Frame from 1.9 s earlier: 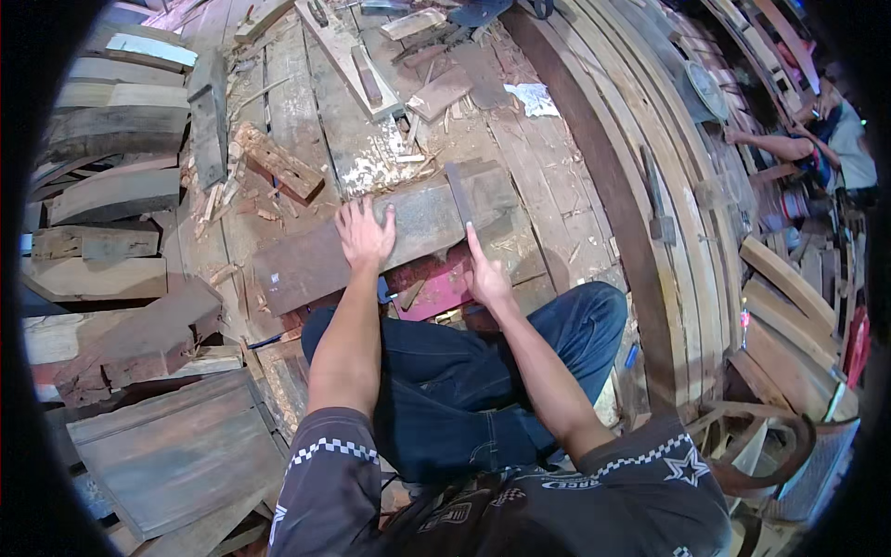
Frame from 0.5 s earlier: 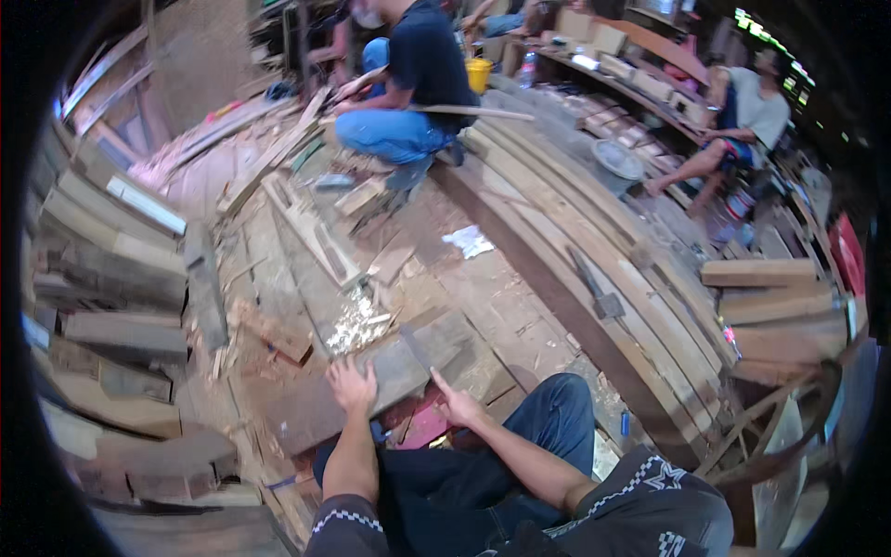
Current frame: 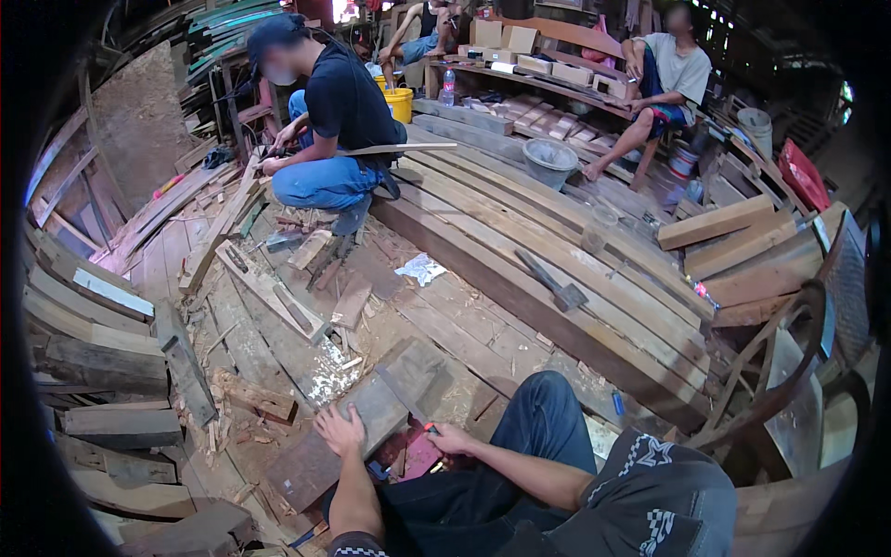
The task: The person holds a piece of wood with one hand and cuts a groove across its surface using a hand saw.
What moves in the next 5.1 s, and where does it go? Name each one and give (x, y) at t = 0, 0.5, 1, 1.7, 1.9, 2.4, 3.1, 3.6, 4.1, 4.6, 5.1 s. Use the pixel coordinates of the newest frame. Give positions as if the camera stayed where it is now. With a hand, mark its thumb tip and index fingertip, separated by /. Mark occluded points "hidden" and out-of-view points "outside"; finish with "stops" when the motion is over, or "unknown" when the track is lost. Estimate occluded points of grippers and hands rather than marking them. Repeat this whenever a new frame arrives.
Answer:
right hand: (424, 436)/(430, 440) (429, 429)/(436, 432) (428, 429)/(437, 438) (432, 432)/(444, 426) (424, 424)/(438, 428) (424, 425)/(439, 430) (424, 428)/(439, 433) (425, 423)/(445, 431) (430, 423)/(450, 433) (435, 428)/(454, 433) (431, 423)/(449, 427)

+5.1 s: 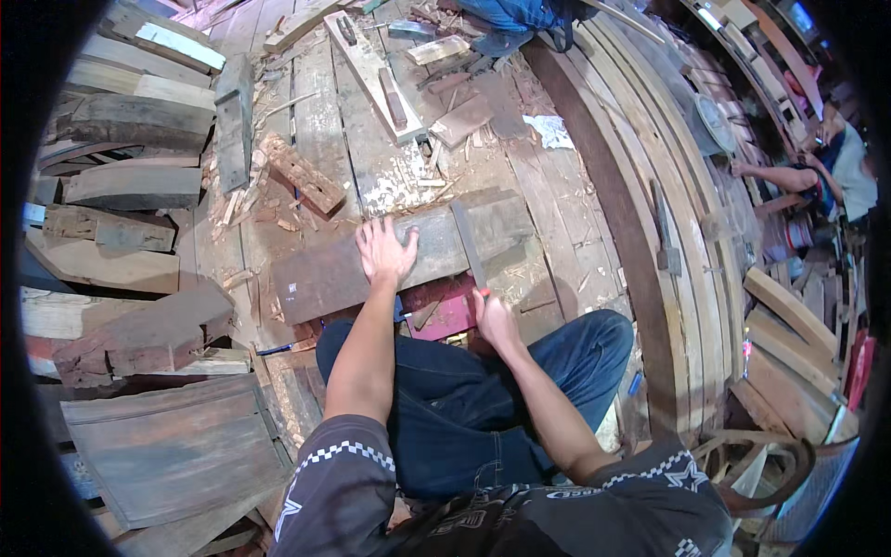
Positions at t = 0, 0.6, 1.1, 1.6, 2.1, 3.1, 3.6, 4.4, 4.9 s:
flat metal file with red and black handle: (471, 255) (475, 246) (474, 263) (476, 252) (485, 237) (481, 249) (482, 262) stops

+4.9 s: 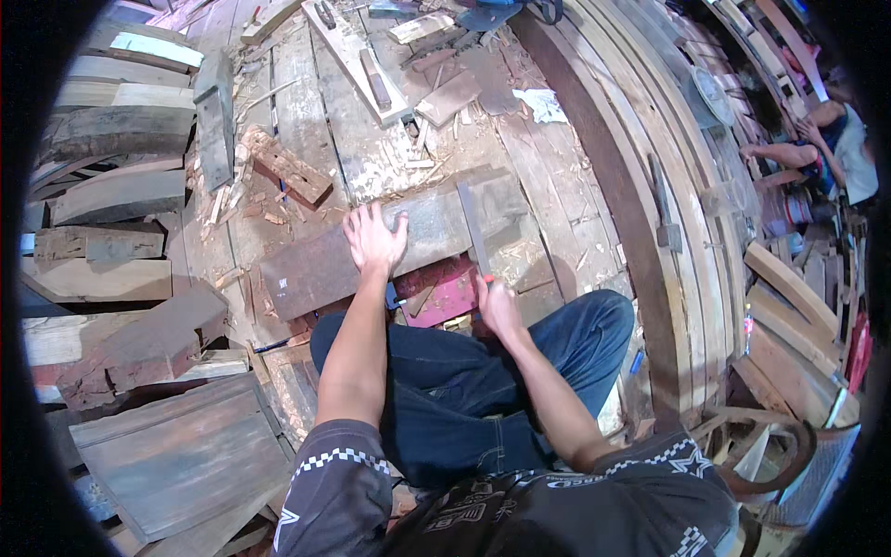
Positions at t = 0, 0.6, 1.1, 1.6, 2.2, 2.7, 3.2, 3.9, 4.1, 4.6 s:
flat metal file with red and black handle: (476, 238) (467, 217) (469, 232) (472, 248) (469, 228) (469, 235) (461, 231) (458, 221) (458, 250) (463, 237)
right hand: (479, 273)/(488, 287) (470, 258)/(482, 271) (474, 271)/(485, 285) (476, 285)/(487, 298) (472, 266)/(487, 277) (474, 270)/(483, 289) (465, 274)/(479, 280) (463, 269)/(477, 269) (465, 287)/(480, 289) (470, 280)/(483, 288)

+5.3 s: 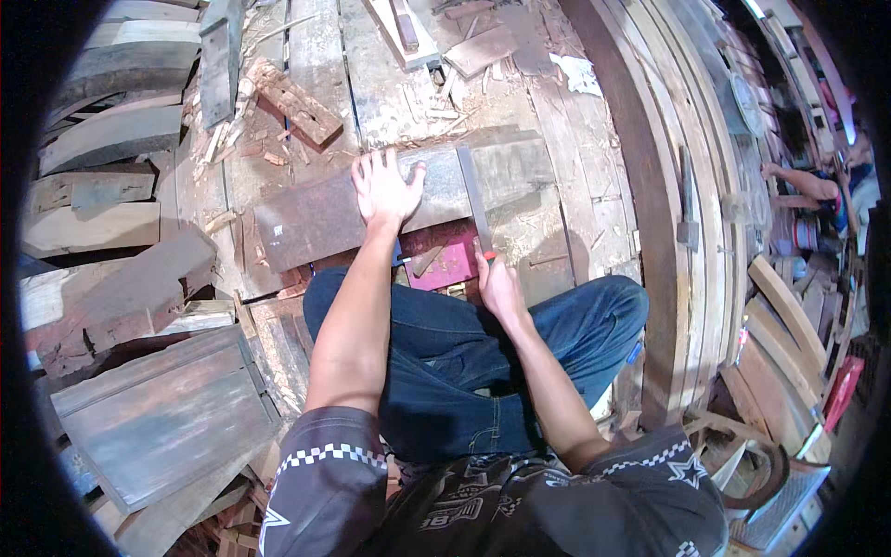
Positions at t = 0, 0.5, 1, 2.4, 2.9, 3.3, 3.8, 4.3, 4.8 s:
flat metal file with red and black handle: (477, 212) (481, 199) (485, 187) (486, 194) (487, 215) (486, 204) (494, 210) (504, 207) (493, 197)
right hand: (480, 252)/(492, 262) (479, 243)/(491, 255) (485, 229)/(494, 241) (485, 240)/(496, 252) (486, 257)/(498, 269) (488, 248)/(497, 261) (493, 252)/(502, 267) (507, 250)/(514, 258) (508, 245)/(517, 240)

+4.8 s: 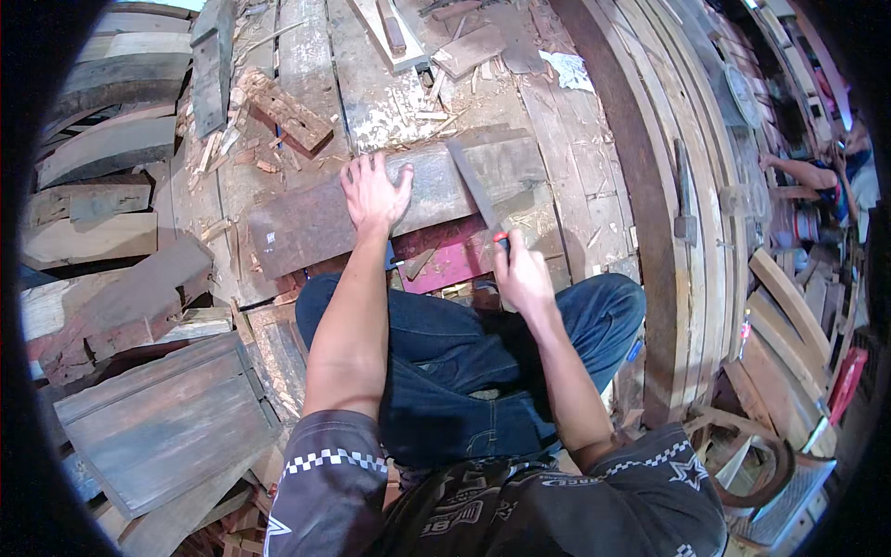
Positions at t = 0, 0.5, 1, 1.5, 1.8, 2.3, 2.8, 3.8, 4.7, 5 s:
flat metal file with red and black handle: (480, 199) (501, 186) (524, 175) (526, 178) (527, 177) (513, 180) (457, 193) (468, 191) (447, 202) (447, 201)
right hand: (498, 246)/(507, 241) (528, 229)/(536, 216) (541, 219)/(550, 212) (532, 229)/(544, 236) (531, 231)/(541, 229) (514, 232)/(526, 228) (473, 245)/(488, 238) (481, 238)/(491, 237) (467, 241)/(477, 242) (466, 240)/(475, 243)

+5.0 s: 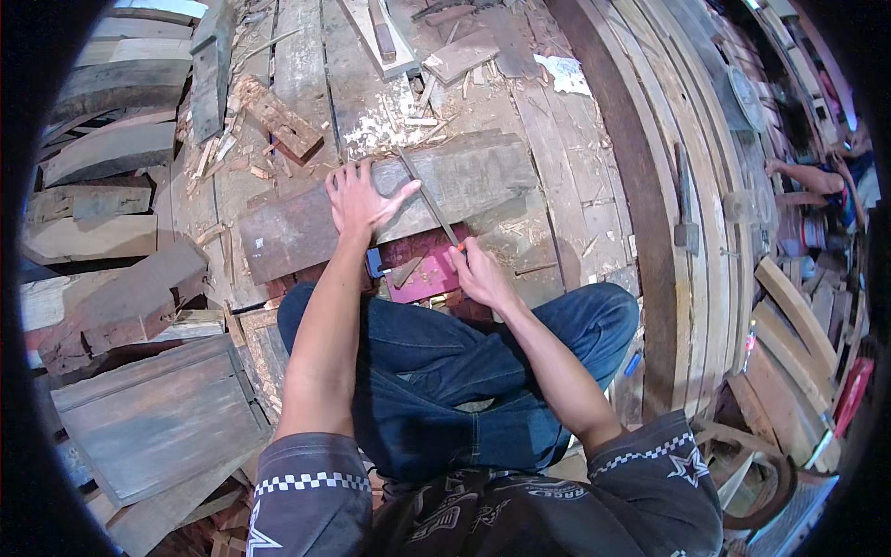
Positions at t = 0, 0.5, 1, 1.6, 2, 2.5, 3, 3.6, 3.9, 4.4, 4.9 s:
flat metal file with red and black handle: (434, 209) (445, 208) (454, 202) (435, 206) (456, 197) (469, 199) (484, 209) (460, 220) (477, 215) (498, 207) (510, 204)
left hand: (418, 188)/(363, 158) (432, 181)/(362, 156) (443, 175)/(365, 150) (350, 160)/(330, 158) stops
right hand: (452, 249)/(463, 251) (458, 240)/(463, 259) (464, 232)/(466, 254) (455, 244)/(460, 261) (467, 242)/(472, 248) (479, 248)/(484, 252) (489, 252)/(491, 266) (480, 266)/(481, 275) (484, 259)/(487, 272) (498, 251)/(501, 265) (504, 252)/(507, 252)

